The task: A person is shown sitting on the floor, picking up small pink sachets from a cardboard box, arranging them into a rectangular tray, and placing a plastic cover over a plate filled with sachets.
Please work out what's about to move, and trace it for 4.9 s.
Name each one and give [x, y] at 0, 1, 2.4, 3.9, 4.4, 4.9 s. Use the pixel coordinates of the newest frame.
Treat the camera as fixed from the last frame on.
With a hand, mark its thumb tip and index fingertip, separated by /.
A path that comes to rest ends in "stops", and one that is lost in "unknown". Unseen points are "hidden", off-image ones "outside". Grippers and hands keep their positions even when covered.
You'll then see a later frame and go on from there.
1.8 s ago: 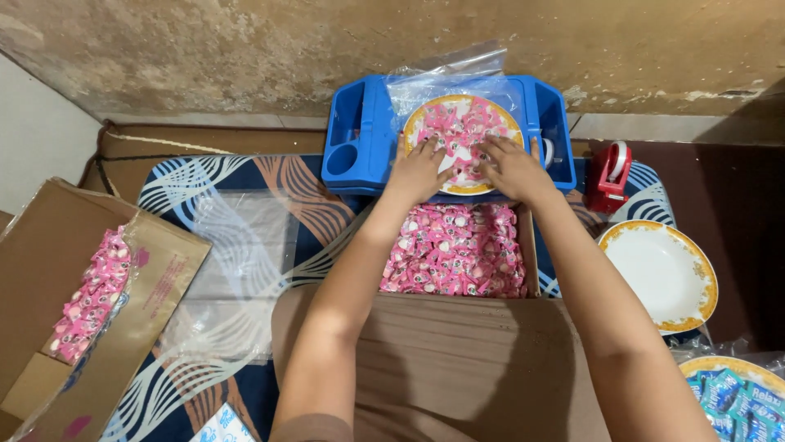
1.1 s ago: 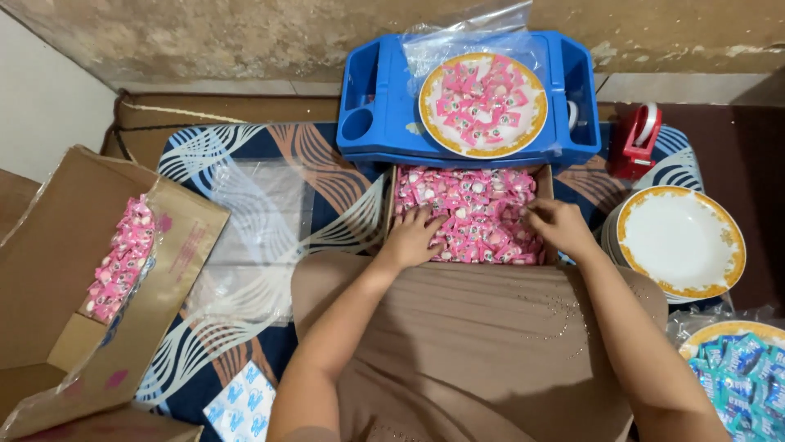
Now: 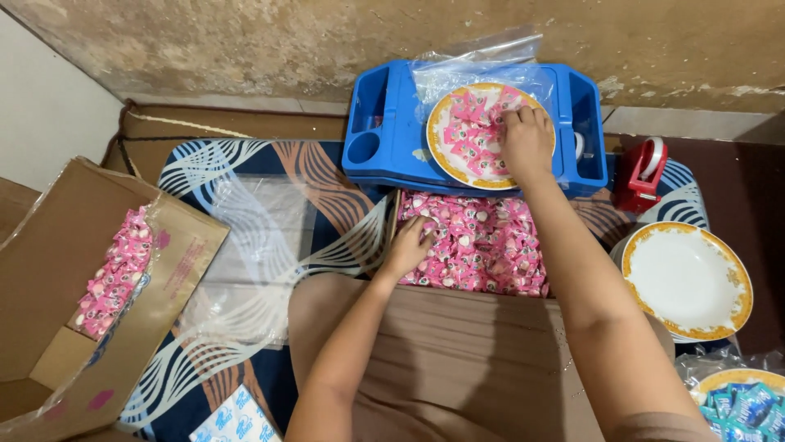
pink candy sachets: [426, 230] [432, 199] hidden hidden hidden hidden
pink candy sachets: hidden hidden [490, 252] [535, 190] [525, 157] hidden
pink candy sachets: hidden hidden hidden [425, 242] [436, 218] [471, 133]
left hand: [430, 237]/[433, 226] [432, 205]/[430, 185] [450, 265]/[456, 250] [427, 241]/[432, 231] [434, 212]/[437, 202] [468, 138]/[476, 133]
right hand: [502, 137]/[506, 118] [496, 267]/[495, 238] [489, 270]/[481, 251] [537, 195]/[539, 180] [526, 186]/[521, 157] [525, 237]/[524, 221]

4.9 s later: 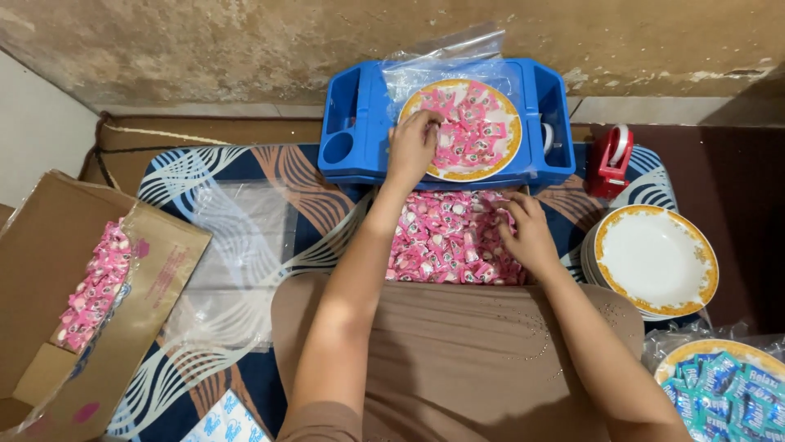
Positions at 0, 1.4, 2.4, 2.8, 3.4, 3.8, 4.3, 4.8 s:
pink candy sachets: hidden hidden [402, 240] [399, 241] [401, 210] [436, 132] [452, 120] hidden
pink candy sachets: hidden hidden [470, 228] [470, 229] [473, 227] [471, 229] [472, 229] [497, 222]
left hand: [435, 130]/[443, 124] [434, 277]/[432, 240] [415, 244]/[410, 218] [402, 228]/[407, 214] [401, 198]/[401, 189] [440, 152]/[448, 145] [451, 122]/[452, 113] [413, 228]/[412, 216]
right hand: [499, 222]/[496, 208] [455, 269]/[441, 237] [477, 235]/[477, 209] [480, 232]/[480, 211] [480, 231]/[480, 213] [479, 233]/[479, 216] [480, 233]/[478, 215] [493, 229]/[491, 209]

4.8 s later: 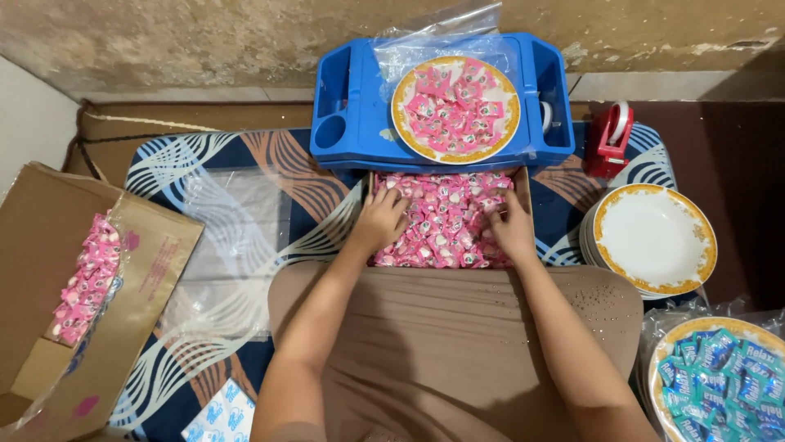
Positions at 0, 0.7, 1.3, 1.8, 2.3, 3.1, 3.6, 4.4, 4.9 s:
pink candy sachets: [493, 209] [460, 218] [493, 174] [491, 123] hidden hidden hidden hidden hidden
pink candy sachets: hidden [403, 222] [391, 221] [409, 137] hidden hidden hidden hidden hidden
left hand: [407, 216]/[406, 204] [405, 229]/[412, 217] [400, 220]/[395, 210] [416, 145]/[407, 123] [454, 162]/[436, 136] [418, 157]/[421, 143] [430, 158]/[427, 135] [448, 171]/[445, 149] [415, 174]/[423, 154]
right hand: [489, 216]/[487, 195] [462, 229]/[462, 219] [502, 175]/[508, 165] [489, 136]/[493, 117] [461, 150]/[453, 130] [444, 147]/[432, 133] [452, 142]/[454, 115] [463, 155]/[467, 139] [481, 163]/[481, 143]

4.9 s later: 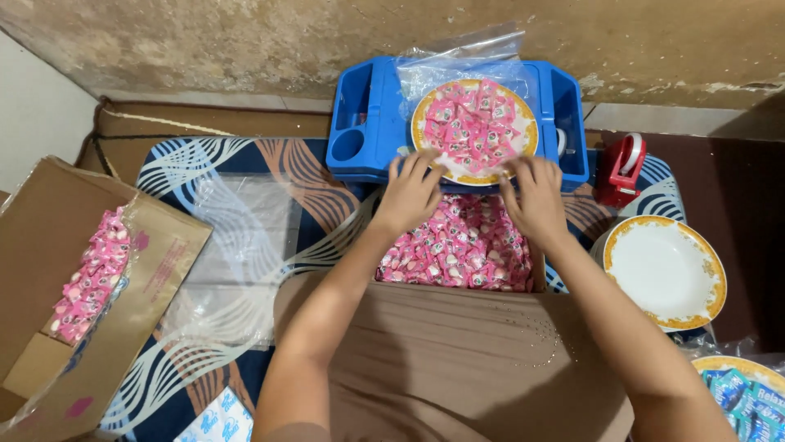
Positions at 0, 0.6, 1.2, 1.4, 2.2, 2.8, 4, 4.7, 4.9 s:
pink candy sachets: hidden hidden [414, 235] [416, 239] [434, 180] [434, 134] hidden hidden hidden
pink candy sachets: hidden hidden [500, 227] [503, 227] [493, 241] [493, 249] [512, 136] hidden hidden
left hand: [436, 187]/[445, 168] [438, 269]/[442, 238] [420, 242]/[424, 225] [421, 241]/[426, 229] [437, 190]/[442, 181] [436, 144]/[436, 129] [417, 255]/[417, 239] [422, 257]/[431, 247] [417, 245]/[425, 231]
right hand: [503, 180]/[503, 162] [467, 264]/[459, 241] [498, 231]/[498, 204] [504, 223]/[505, 204] [494, 241]/[490, 237] [486, 268]/[493, 253] [519, 151]/[502, 128] [471, 270]/[465, 243] [483, 252]/[480, 235]

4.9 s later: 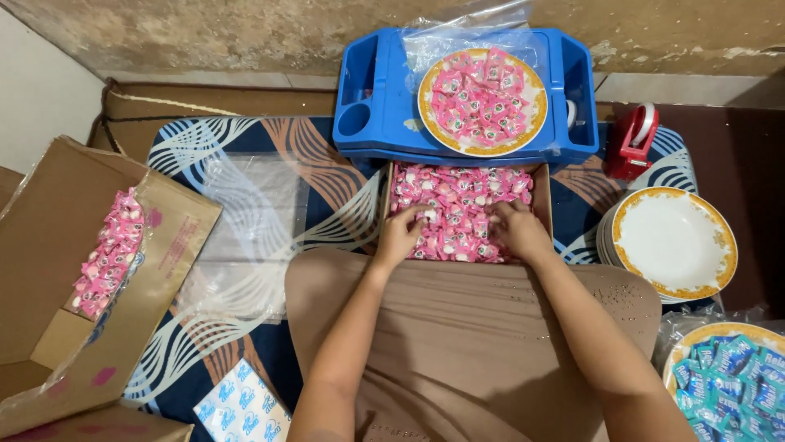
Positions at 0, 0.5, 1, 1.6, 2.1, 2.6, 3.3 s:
pink candy sachets: [427, 216] [425, 213] [425, 208] [459, 109] hidden hidden hidden
pink candy sachets: [495, 219] [503, 204] [499, 207] [503, 204] [519, 191] [508, 130] [507, 125]
left hand: [426, 223]/[434, 208] [422, 220]/[427, 204] [419, 215]/[422, 198] [453, 117]/[474, 104] [439, 161]/[455, 133] [424, 205]/[434, 187] [444, 227]/[437, 198]
right hand: [493, 230]/[490, 213] [504, 216]/[500, 197] [503, 204]/[502, 196] [504, 204]/[501, 192] [516, 194]/[517, 183] [506, 141]/[504, 129] [503, 142]/[504, 126]

